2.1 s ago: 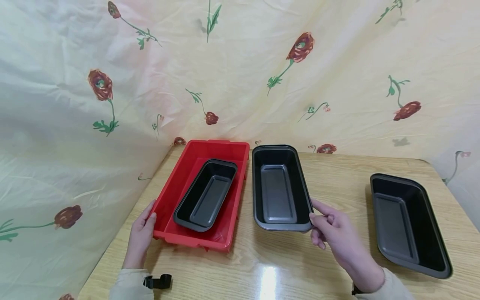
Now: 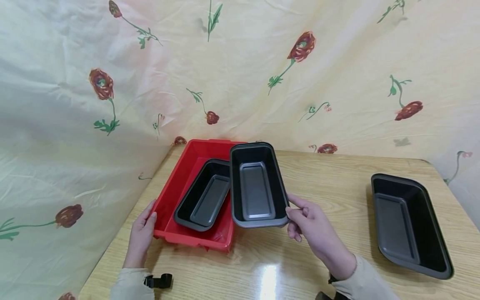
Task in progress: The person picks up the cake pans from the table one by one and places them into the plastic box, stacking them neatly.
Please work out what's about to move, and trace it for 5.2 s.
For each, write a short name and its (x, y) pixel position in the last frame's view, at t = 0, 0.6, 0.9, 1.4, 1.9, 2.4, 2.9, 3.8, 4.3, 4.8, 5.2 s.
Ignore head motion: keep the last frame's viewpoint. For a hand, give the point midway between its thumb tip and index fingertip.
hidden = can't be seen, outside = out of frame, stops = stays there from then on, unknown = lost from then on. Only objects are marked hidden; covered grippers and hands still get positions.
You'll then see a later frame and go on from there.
black loaf cake pan: (258, 184) (247, 185) (242, 185) (234, 186) (226, 188) (223, 188) (219, 187) (215, 187) (211, 187) stops
right hand: (292, 200) (281, 200) (276, 201) (266, 201) (258, 202) (254, 201) (250, 199) (244, 200) (240, 200) (237, 202) (233, 201)

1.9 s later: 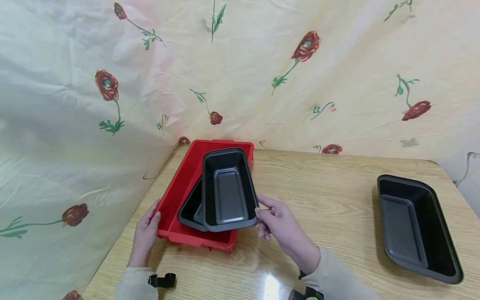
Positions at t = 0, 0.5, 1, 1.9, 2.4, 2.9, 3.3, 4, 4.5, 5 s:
black loaf cake pan: (229, 188) (226, 188) (223, 188) (218, 188) (214, 188) (211, 190) (211, 189) (211, 187) (213, 188) (214, 190)
right hand: (262, 203) (257, 201) (253, 200) (247, 201) (243, 201) (240, 203) (237, 201) (231, 199) (230, 201) (232, 208)

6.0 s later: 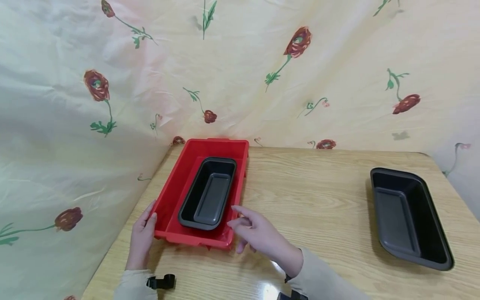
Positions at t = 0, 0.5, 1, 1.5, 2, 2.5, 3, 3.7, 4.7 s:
right hand: (240, 216) (249, 216) (270, 215) (292, 213) (314, 212) (334, 213) (355, 213) (378, 218) (419, 222)

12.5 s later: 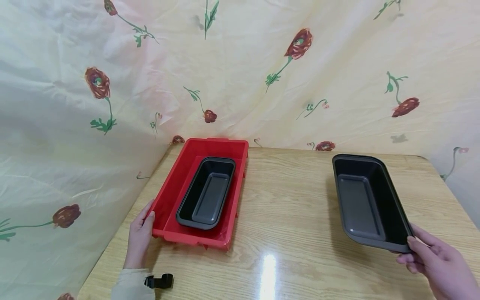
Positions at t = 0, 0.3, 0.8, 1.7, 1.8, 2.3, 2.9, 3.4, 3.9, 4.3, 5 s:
black loaf cake pan: (372, 203) (363, 200) (349, 197) (320, 192) (319, 192) (308, 188) (291, 187) (282, 185) (269, 183) (256, 182) (239, 184)
right hand: (416, 225) (406, 228) (390, 223) (359, 214) (358, 213) (345, 209) (327, 205) (320, 202) (305, 200) (292, 197) (273, 197)

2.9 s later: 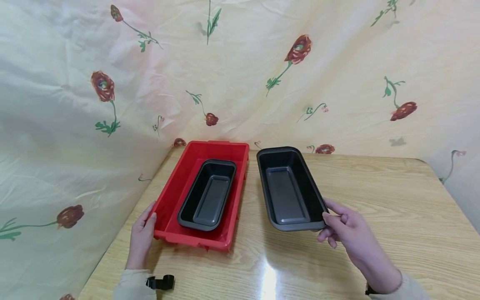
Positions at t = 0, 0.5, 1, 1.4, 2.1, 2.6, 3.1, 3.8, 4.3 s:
black loaf cake pan: (291, 188) (283, 186) (269, 185) (257, 184) (240, 185) (229, 188) (219, 189) (211, 191) (209, 192)
right hand: (327, 206) (320, 203) (306, 201) (293, 198) (274, 198) (260, 199) (247, 201) (236, 200) (233, 201)

